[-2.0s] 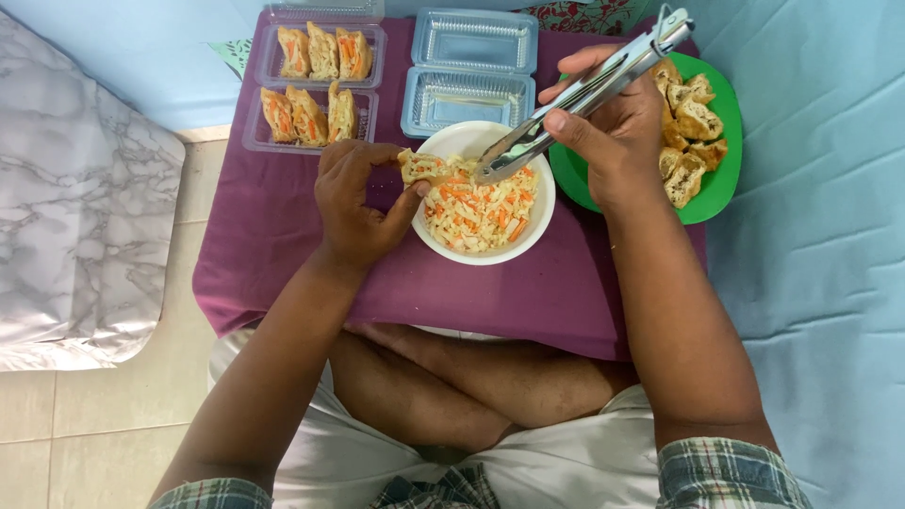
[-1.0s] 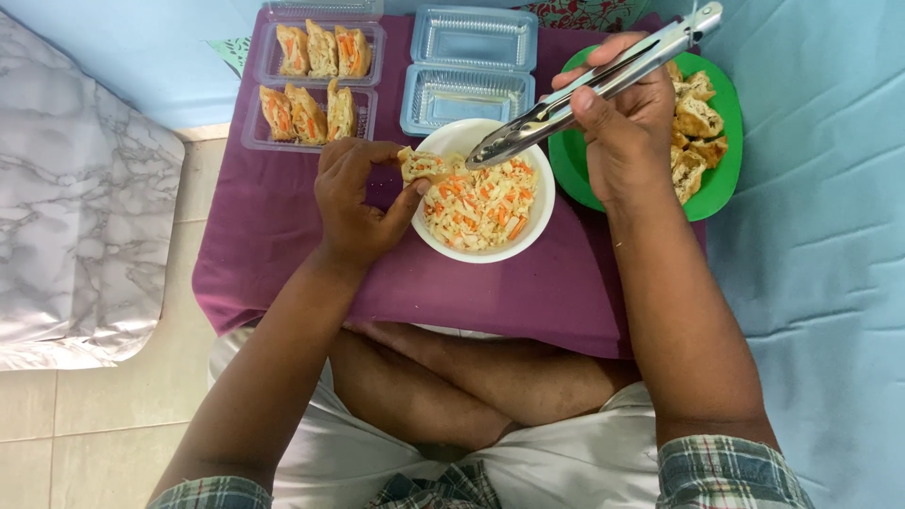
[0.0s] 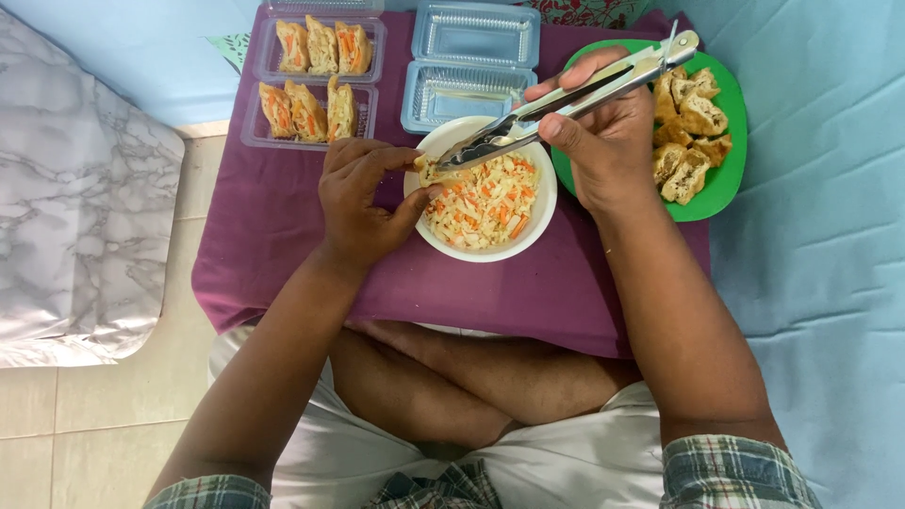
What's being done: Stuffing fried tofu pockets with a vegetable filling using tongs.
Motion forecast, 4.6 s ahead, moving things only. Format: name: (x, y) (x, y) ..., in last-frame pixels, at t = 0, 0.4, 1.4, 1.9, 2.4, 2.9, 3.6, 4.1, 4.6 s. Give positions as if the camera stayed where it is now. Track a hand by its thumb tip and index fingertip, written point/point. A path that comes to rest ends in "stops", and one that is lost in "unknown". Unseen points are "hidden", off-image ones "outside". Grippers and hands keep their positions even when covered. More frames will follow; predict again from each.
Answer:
metal tongs: (568, 103) (561, 111) (585, 96) (571, 94) (586, 89) (596, 85) (560, 100) (562, 102) (593, 87)
right hand: (537, 127)/(573, 79) (523, 140)/(562, 93) (558, 112)/(593, 67) (523, 125)/(556, 78) (542, 114)/(576, 74) (561, 102)/(594, 60) (514, 133)/(541, 94) (514, 136)/(540, 95) (547, 110)/(586, 70)

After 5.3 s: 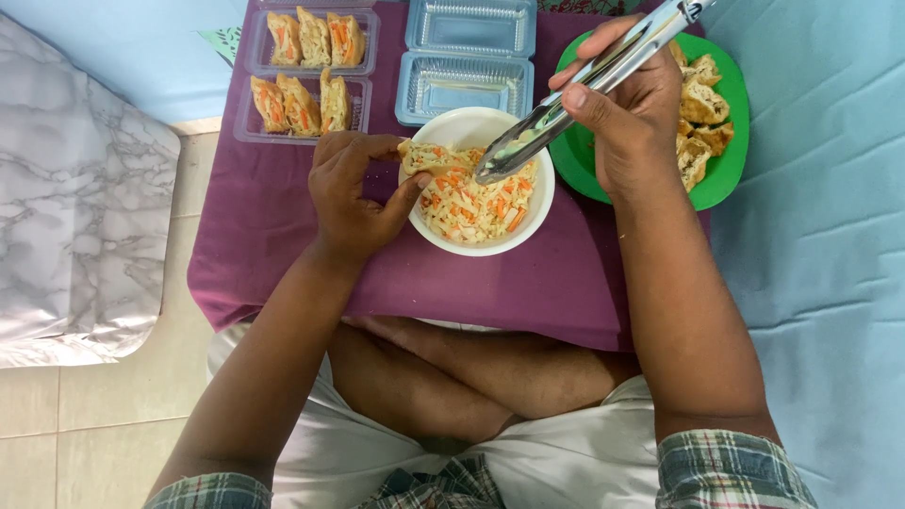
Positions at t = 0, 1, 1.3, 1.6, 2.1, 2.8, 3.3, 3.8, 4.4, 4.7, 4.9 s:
metal tongs: (594, 81) (563, 97) (600, 79) (587, 86) (582, 88) (572, 95) (572, 93) (574, 92) (574, 92) (564, 98) (564, 99)
right hand: (562, 95)/(594, 47) (513, 122)/(547, 81) (564, 90)/(604, 51) (551, 107)/(595, 61) (545, 117)/(592, 61) (529, 122)/(574, 74) (533, 117)/(572, 71) (534, 116)/(578, 70) (535, 115)/(579, 70) (522, 127)/(568, 77) (522, 126)/(563, 78)

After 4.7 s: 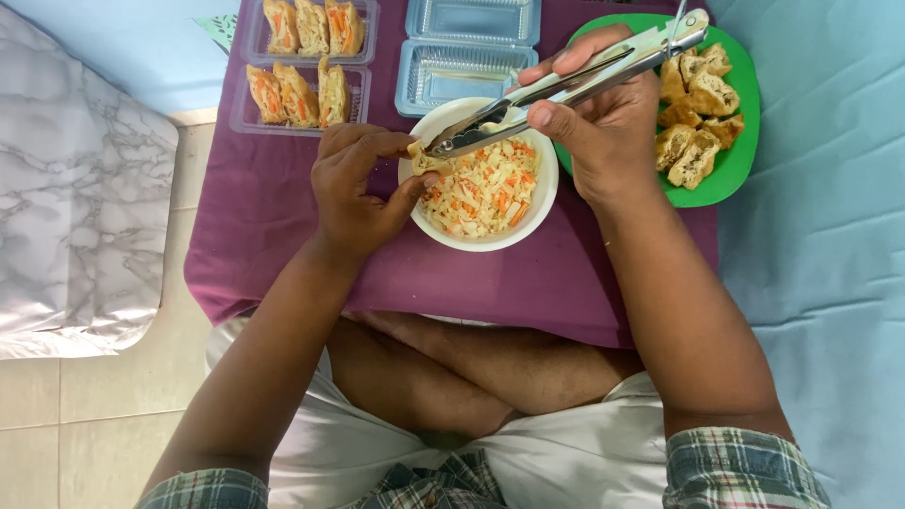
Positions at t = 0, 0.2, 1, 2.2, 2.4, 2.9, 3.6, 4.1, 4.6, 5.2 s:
metal tongs: (568, 88) (568, 89) (578, 85) (588, 84) (590, 83) (572, 94) (580, 92) (569, 97) (581, 90) (589, 56)
right hand: (525, 117)/(573, 65) (524, 116)/(568, 66) (532, 105)/(576, 62) (543, 117)/(593, 57) (544, 112)/(595, 59) (517, 130)/(570, 76) (526, 124)/(578, 71) (516, 132)/(564, 79) (528, 123)/(577, 69) (580, 60)/(606, 13)

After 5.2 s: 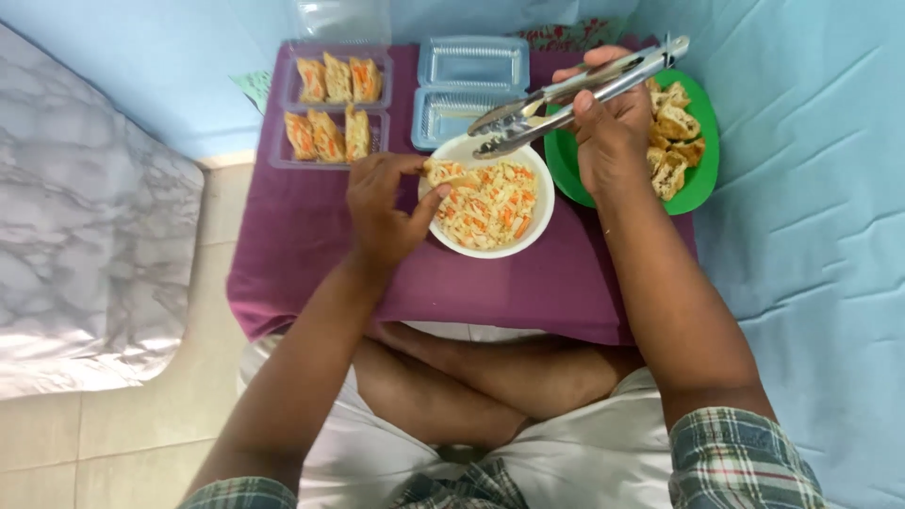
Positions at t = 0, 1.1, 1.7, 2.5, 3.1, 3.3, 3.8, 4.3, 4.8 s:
metal tongs: (583, 96) (570, 113) (581, 114) (611, 87) (603, 106) (622, 103) (643, 103) (613, 127) (631, 118)
fried tofu pocket: (450, 175) (457, 173) (453, 149) (467, 128) (471, 135) (471, 136) (478, 142) (484, 147) (484, 146)
left hand: (448, 188)/(424, 164) (451, 181)/(435, 161) (445, 164)/(431, 139) (457, 147)/(443, 117) (463, 149)/(448, 121) (462, 151)/(447, 122) (468, 162)/(454, 125) (472, 168)/(464, 130) (474, 169)/(464, 131)
right hand: (575, 100)/(596, 60) (531, 126)/(564, 87) (546, 133)/(577, 94) (562, 118)/(601, 77) (562, 124)/(594, 95) (577, 125)/(616, 93) (595, 140)/(654, 91) (566, 162)/(603, 117) (581, 156)/(636, 104)

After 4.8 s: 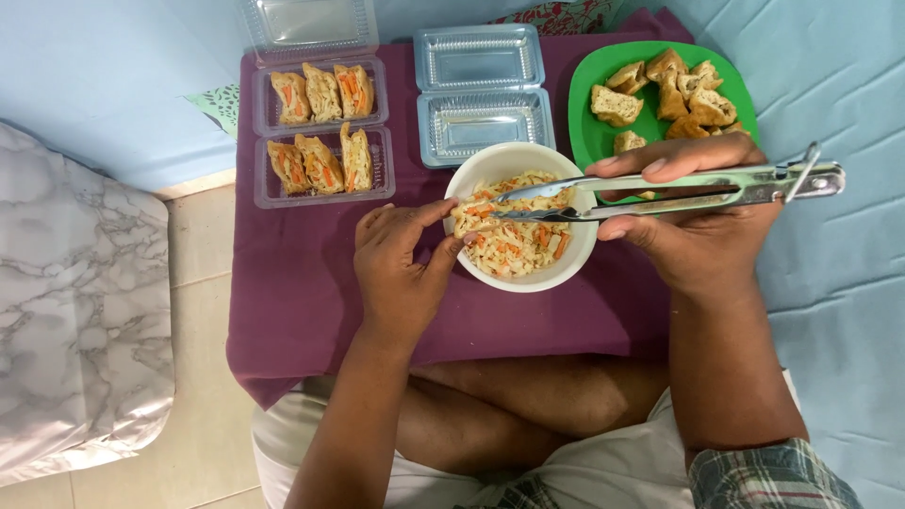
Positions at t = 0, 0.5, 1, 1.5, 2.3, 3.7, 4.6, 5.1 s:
metal tongs: (665, 192) (653, 194) (642, 196) (652, 194) (641, 199) (707, 156) (647, 158) (608, 179)
right hand: (606, 236)/(670, 176) (597, 234)/(654, 182) (590, 228)/(642, 183) (595, 235)/(651, 180) (583, 237)/(637, 187) (648, 185)/(731, 123) (588, 190)/(636, 140) (568, 222)/(587, 167)

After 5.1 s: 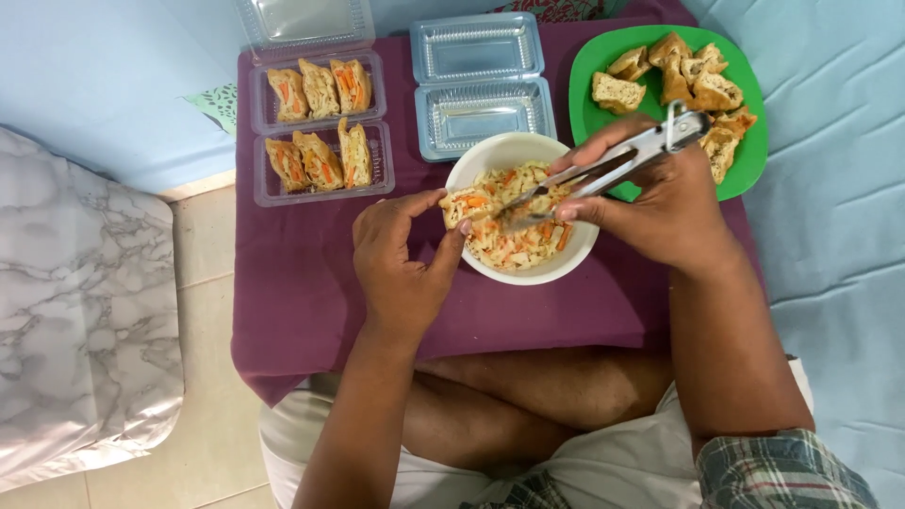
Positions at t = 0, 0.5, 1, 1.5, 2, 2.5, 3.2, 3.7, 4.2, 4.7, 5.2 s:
metal tongs: (605, 171) (609, 176) (643, 155) (627, 177) (599, 183) (666, 150) (638, 167) (611, 174) (612, 171) (607, 164) (650, 142)
right hand: (566, 215)/(583, 159) (568, 237)/(593, 145) (587, 196)/(637, 137) (580, 234)/(611, 157) (554, 224)/(580, 178) (607, 190)/(669, 133) (579, 215)/(623, 153) (553, 210)/(595, 163) (549, 201)/(591, 153) (548, 184)/(594, 150) (594, 159)/(655, 123)

